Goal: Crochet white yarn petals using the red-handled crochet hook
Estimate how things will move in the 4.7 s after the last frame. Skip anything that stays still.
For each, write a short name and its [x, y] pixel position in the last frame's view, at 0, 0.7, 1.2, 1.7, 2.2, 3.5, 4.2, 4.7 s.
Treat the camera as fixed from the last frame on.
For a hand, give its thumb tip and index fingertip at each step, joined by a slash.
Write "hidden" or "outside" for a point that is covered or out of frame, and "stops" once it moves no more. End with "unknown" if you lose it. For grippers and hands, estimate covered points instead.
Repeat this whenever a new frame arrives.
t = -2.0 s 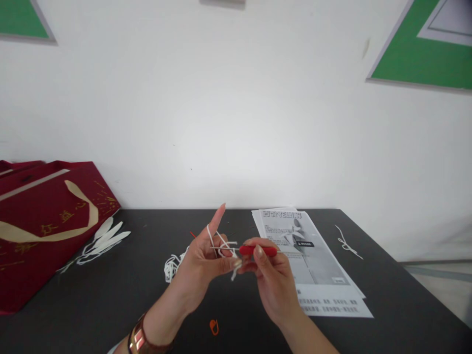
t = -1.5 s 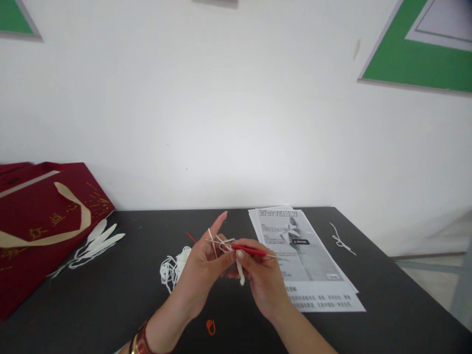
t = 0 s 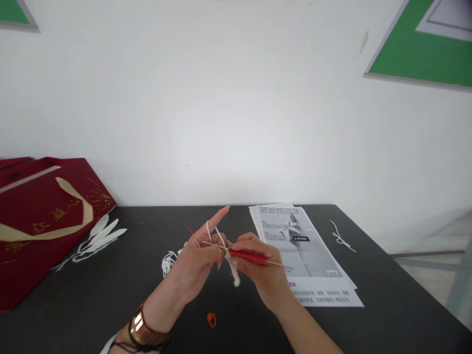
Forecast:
red-handled crochet hook: [248, 257] [254, 248] [264, 250] [258, 277] [257, 259] [286, 262] [264, 306] [243, 285]
white crocheted yarn petal: [233, 268] [227, 269] [226, 257] [226, 253] [220, 264] [223, 279] [224, 268] [223, 258]
left hand: [227, 252]/[226, 209] [226, 258]/[230, 212] [227, 253]/[213, 199] [231, 244]/[213, 198] [218, 259]/[221, 204] [214, 272]/[233, 212] [221, 260]/[226, 207] [223, 251]/[203, 197]
right hand: [231, 260]/[232, 249] [249, 245]/[244, 245] [258, 245]/[251, 244] [250, 272]/[243, 259] [250, 262]/[245, 254] [285, 266]/[273, 266] [253, 316]/[246, 295] [239, 291]/[231, 288]

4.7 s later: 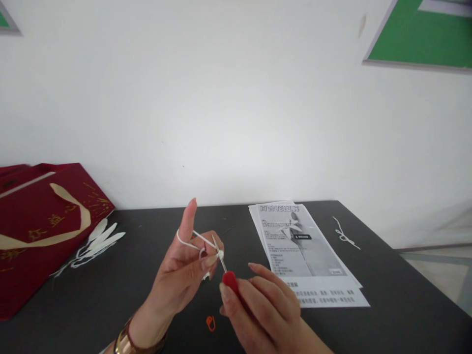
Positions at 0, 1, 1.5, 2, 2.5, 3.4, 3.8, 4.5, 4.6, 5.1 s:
red-handled crochet hook: [234, 291] [269, 296] [286, 281] [270, 249] [254, 248] [255, 269] [265, 260] [273, 265] [275, 265] [260, 243]
white crocheted yarn petal: [213, 264] [215, 268] [214, 273] [215, 272] [220, 262] [207, 268] [200, 268] [199, 274] [200, 275] [208, 270]
left hand: [212, 255]/[192, 199] [212, 261]/[209, 204] [211, 265]/[215, 205] [212, 263]/[214, 206] [221, 254]/[207, 204] [203, 258]/[218, 209] [197, 260]/[215, 207] [194, 266]/[219, 214] [194, 267]/[219, 215] [210, 268]/[211, 223]
right hand: [230, 298]/[221, 295] [258, 300]/[242, 285] [279, 284]/[265, 276] [269, 241]/[260, 251] [255, 239]/[243, 241] [248, 270]/[241, 263] [263, 262]/[254, 258] [271, 271]/[261, 267] [272, 271]/[262, 268] [259, 236]/[252, 239]

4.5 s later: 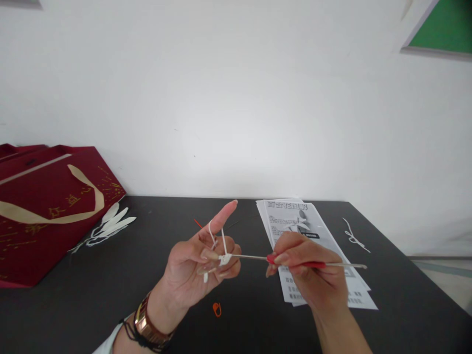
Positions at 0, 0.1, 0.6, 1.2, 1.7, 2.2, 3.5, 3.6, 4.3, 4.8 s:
red-handled crochet hook: [296, 262] [298, 262] [278, 238] [276, 239] [264, 259] [283, 250] [259, 244] [258, 243] [261, 244] [267, 245]
white crocheted yarn petal: [218, 264] [219, 264] [228, 260] [232, 243] [223, 250] [215, 254] [235, 256] [236, 257] [247, 256] [250, 249]
left hand: [213, 255]/[237, 205] [213, 256]/[237, 207] [229, 258]/[231, 214] [239, 242]/[235, 205] [225, 244]/[237, 205] [211, 246]/[232, 208] [237, 257]/[248, 221] [236, 258]/[247, 221] [244, 254]/[248, 216] [243, 250]/[249, 216]
right hand: [294, 268]/[283, 262] [294, 267]/[285, 263] [278, 231]/[270, 233] [271, 236]/[263, 233] [258, 258]/[250, 250] [281, 250]/[272, 246] [260, 237]/[252, 236] [257, 238]/[250, 237] [249, 243]/[243, 237] [253, 246]/[249, 239]

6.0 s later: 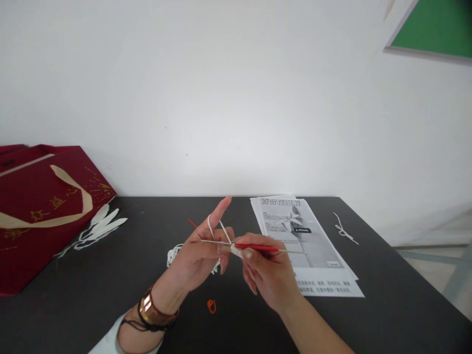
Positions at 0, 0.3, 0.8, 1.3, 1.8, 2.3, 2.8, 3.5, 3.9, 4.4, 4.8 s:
red-handled crochet hook: [257, 247] [254, 244] [237, 229] stops
white crocheted yarn petal: [237, 252] [235, 253] [230, 240] [232, 237] [234, 240] [235, 242] [236, 244] stops
left hand: [227, 246]/[230, 199] [231, 242]/[233, 202] [218, 228]/[214, 190] stops
right hand: [241, 249]/[235, 244] [236, 247]/[230, 244] [238, 247]/[237, 252] [243, 247]/[237, 251] [243, 247]/[237, 253] [244, 249]/[236, 252] [250, 245]/[235, 252] [240, 257]/[236, 255] [243, 257]/[236, 257] stops

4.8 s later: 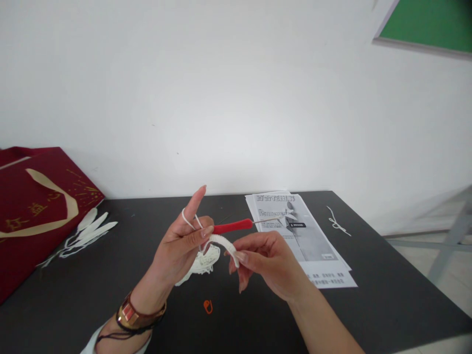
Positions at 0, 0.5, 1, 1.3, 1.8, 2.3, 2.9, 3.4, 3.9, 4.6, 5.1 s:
right hand: [233, 255]/[227, 258] [235, 255]/[228, 256] [236, 255]/[231, 256] [235, 256]/[230, 255] [232, 274]/[227, 258] [231, 276]/[226, 259] [233, 268]/[226, 254] [234, 258]/[229, 253] [229, 246]/[223, 257] [233, 262]/[230, 263] [233, 259]/[226, 259]

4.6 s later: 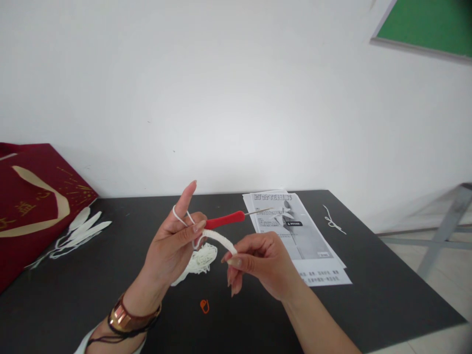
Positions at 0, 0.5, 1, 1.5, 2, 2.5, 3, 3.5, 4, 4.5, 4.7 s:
red-handled crochet hook: [224, 220] [226, 222] [227, 223] [228, 224] [229, 225] [231, 227] [231, 228] [232, 229] stops
left hand: [203, 222]/[194, 184] [204, 224]/[194, 185] [203, 225]/[194, 186] [204, 226]/[196, 186] [206, 226]/[197, 186] [207, 226]/[200, 187] [207, 227]/[201, 188] [207, 229]/[203, 189] stops
right hand: [229, 260]/[227, 262] [229, 257]/[222, 258] [231, 252]/[221, 255] [231, 249]/[222, 256] [230, 248]/[220, 256] stops

